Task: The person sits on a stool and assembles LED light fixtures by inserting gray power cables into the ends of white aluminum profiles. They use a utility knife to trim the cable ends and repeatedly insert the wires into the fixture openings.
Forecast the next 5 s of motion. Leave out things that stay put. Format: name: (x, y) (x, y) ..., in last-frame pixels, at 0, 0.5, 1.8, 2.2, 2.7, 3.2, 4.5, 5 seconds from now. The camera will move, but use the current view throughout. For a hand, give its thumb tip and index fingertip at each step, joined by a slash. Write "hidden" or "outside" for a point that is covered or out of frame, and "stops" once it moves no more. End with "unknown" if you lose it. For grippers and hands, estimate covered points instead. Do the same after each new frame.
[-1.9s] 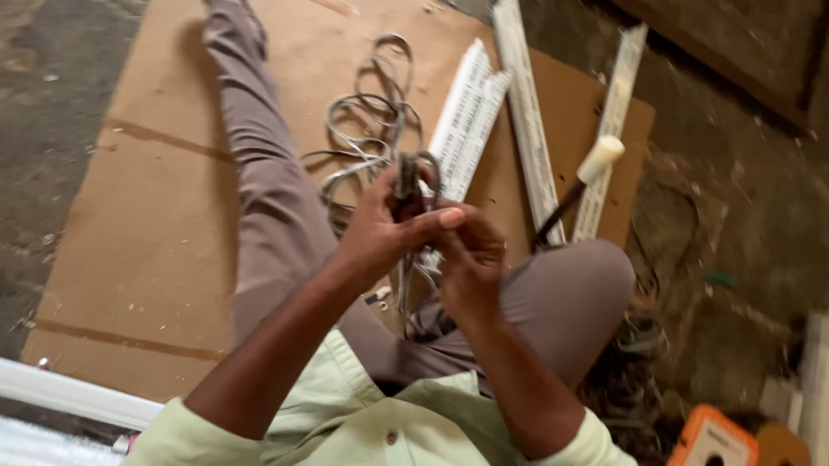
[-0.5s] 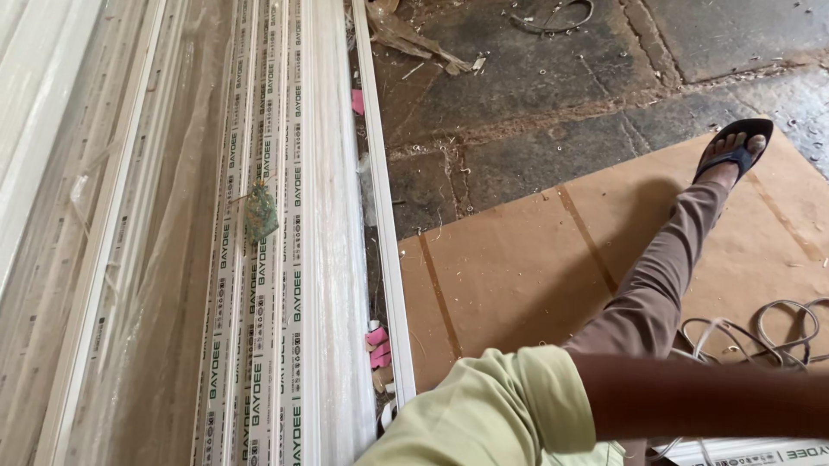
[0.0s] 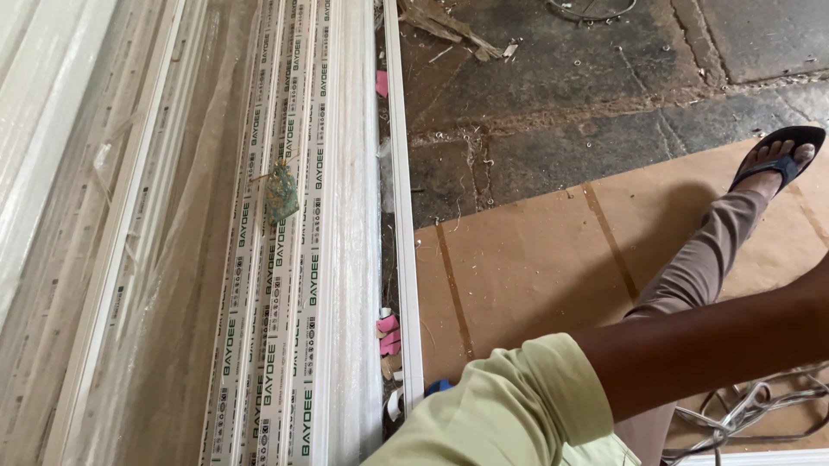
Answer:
bundle of gray cable strips: (745, 408) outside outside outside outside (765, 358) outside outside
left hand: outside outside/(792, 249) outside outside outside (799, 191)/(796, 210) outside outside

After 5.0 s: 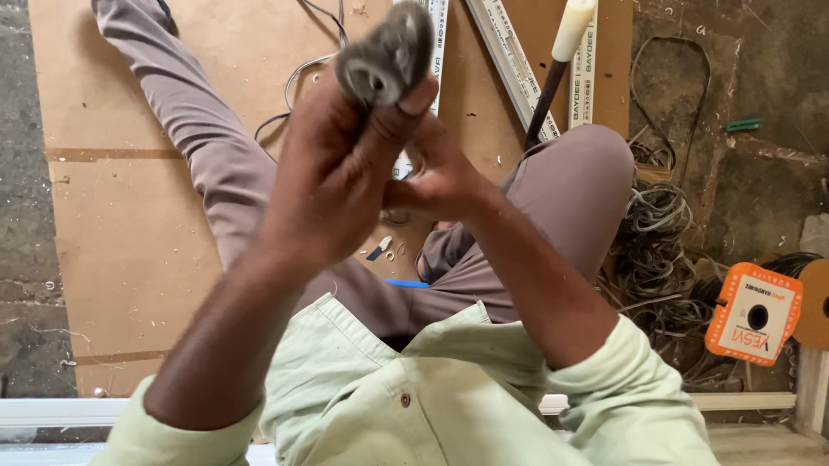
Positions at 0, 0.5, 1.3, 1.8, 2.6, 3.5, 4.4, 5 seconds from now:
bundle of gray cable strips: (385, 71) (213, 124) (372, 181) (345, 123) (350, 156) (270, 140) (263, 131) (320, 99)
utility knife blade: (378, 249) (378, 249) (378, 249) (378, 249) (378, 249) (380, 254) (335, 164) (420, 7)
right hand: (362, 196)/(363, 111) (378, 231)/(385, 245) (382, 196)/(396, 195) (430, 95)/(433, 97) (418, 92)/(409, 111) (398, 250)/(394, 247) (355, 177)/(353, 177) (429, 41)/(416, 35)

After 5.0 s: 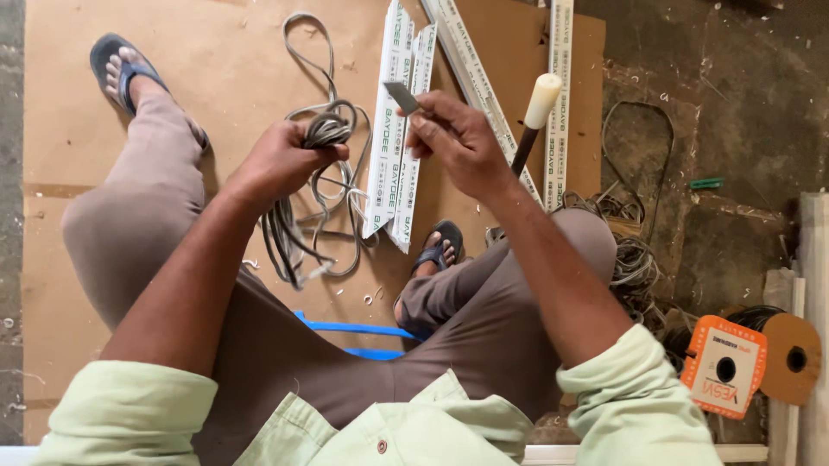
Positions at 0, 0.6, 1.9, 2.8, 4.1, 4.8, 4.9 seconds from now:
bundle of gray cable strips: (308, 162) (313, 161) (357, 178) (354, 195) (374, 162) (384, 164) (390, 157)
utility knife blade: (404, 100) (373, 122) (371, 153) (378, 56) (405, 141) (390, 128) (422, 92)
left hand: (344, 150)/(336, 160) (349, 166)/(336, 175) (358, 203)/(349, 205) (372, 201)/(372, 198) (388, 163)/(368, 192) (398, 165)/(377, 190) (398, 175)/(384, 196)
right hand: (412, 125)/(400, 118) (392, 138)/(387, 123) (423, 133)/(425, 138) (390, 93)/(368, 97) (443, 143)/(439, 136) (431, 128)/(438, 125) (489, 82)/(492, 91)

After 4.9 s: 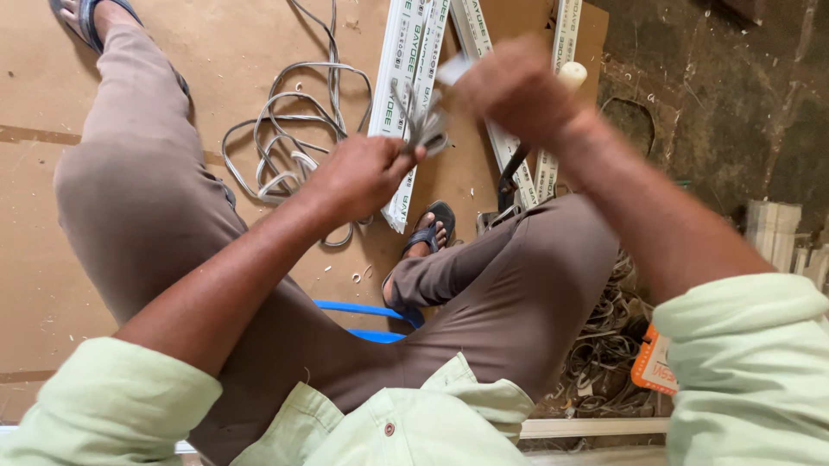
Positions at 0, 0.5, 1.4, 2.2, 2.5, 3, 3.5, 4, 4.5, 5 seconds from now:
bundle of gray cable strips: (412, 136) (389, 128) (386, 140) (384, 143) (396, 143) (408, 142) (445, 152) (418, 177) (454, 183) (422, 139)
utility knife blade: (452, 70) (504, 116) (443, 132) (447, 126) (434, 121) (627, 2) (519, 28) (539, 47) (474, 92) (533, 31)
left hand: (421, 156)/(400, 175) (400, 122)/(378, 162) (401, 115)/(382, 160) (400, 115)/(382, 160) (412, 130)/(386, 173) (415, 155)/(395, 189) (436, 175)/(432, 178) (414, 193)/(414, 165) (423, 199)/(423, 183) (394, 106)/(378, 165)
right hand: (516, 67)/(519, 77) (532, 119)/(543, 126) (476, 128)/(474, 120) (487, 125)/(481, 116) (466, 121)/(464, 111) (620, 17)/(618, 37) (531, 52)/(498, 60) (545, 69)/(515, 81) (504, 109)/(478, 124) (535, 73)/(505, 84)

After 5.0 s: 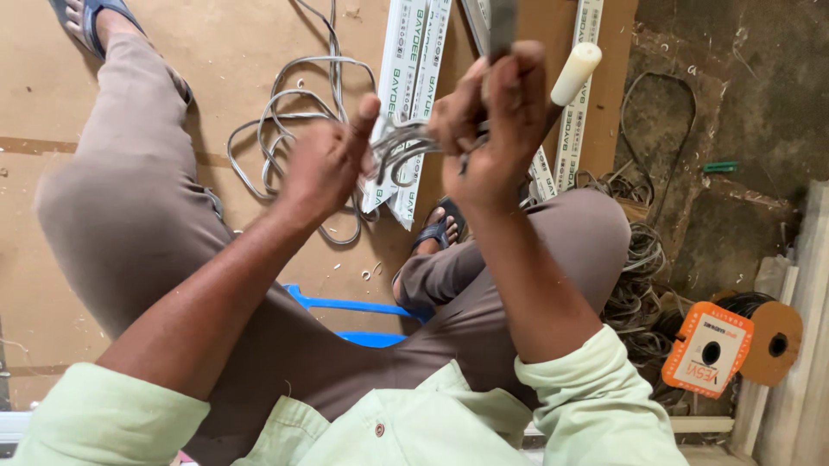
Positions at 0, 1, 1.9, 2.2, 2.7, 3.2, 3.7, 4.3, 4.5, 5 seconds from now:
bundle of gray cable strips: (402, 145) (288, 114) (389, 109) (369, 96) (394, 130) (401, 134) (394, 118) (394, 135) (393, 134) (341, 119)
utility knife blade: (501, 28) hidden (439, 45) (433, 63) (420, 104) (434, 88) (493, 114) (544, 82) (559, 72) (593, 50)
left hand: (377, 108)/(369, 168) (281, 21)/(293, 70) (407, 141)/(384, 177) (371, 133)/(364, 148) (382, 161)/(372, 160) (392, 163)/(376, 160) (381, 147)/(362, 156) (386, 164)/(371, 167) (396, 162)/(375, 171) (356, 145)/(357, 156)
right hand: (505, 76)/(477, 87) (378, 173)/(359, 164) (488, 16)/(502, 32) (619, 9)/(626, 33) (464, 109)/(461, 101) (479, 71)/(497, 74) (537, 123)/(549, 127) (451, 116)/(462, 123) (466, 93)/(470, 93) (616, 70)/(625, 77)

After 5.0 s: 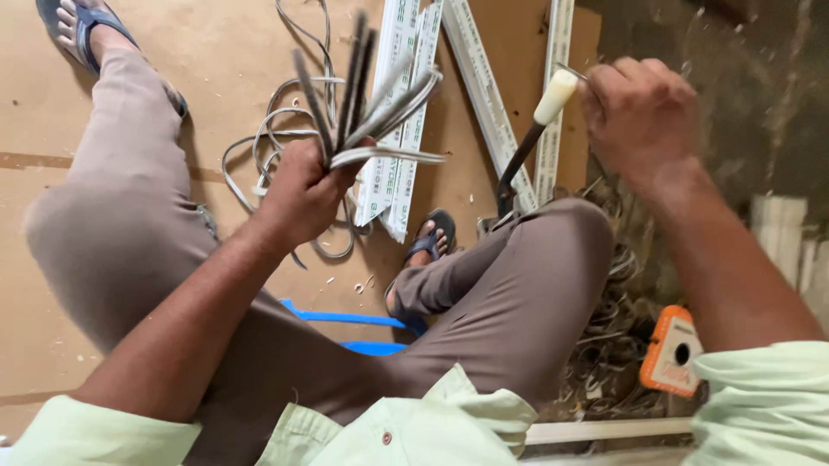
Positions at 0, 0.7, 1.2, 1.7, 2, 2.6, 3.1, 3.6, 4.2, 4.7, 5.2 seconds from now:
bundle of gray cable strips: (350, 129) (309, 111) (314, 133) (331, 163) (336, 163) (452, 168) (450, 154) (450, 150) (458, 127) (443, 135) (437, 136)
utility knife blade: (573, 71) (502, 183) (476, 224) (454, 194) (443, 182) hidden hidden hidden hidden hidden hidden
long loose gray cable: (272, 149) (272, 149) (272, 149) (272, 149) (272, 149) (272, 149) (272, 149) (272, 149) (295, 186) (315, 164) (339, 152)
left hand: (365, 154)/(363, 165) (321, 107)/(314, 149) (325, 140)/(314, 163) (342, 174)/(343, 187) (350, 169)/(354, 185) (467, 189)/(464, 206) (454, 184)/(451, 191) (341, 203)/(352, 152) (258, 236)/(255, 237) (317, 152)/(297, 135) (305, 117)/(265, 80)
right hand: (593, 89)/(601, 96) (642, 115)/(649, 118) (479, 213)/(480, 214) (451, 193)/(457, 202) (460, 187)/(459, 189) (459, 158)/(458, 176) (455, 98)/(444, 120) (470, 88)/(472, 108) (476, 80)/(477, 93) (443, 73)/(444, 91) (442, 73)/(443, 93)

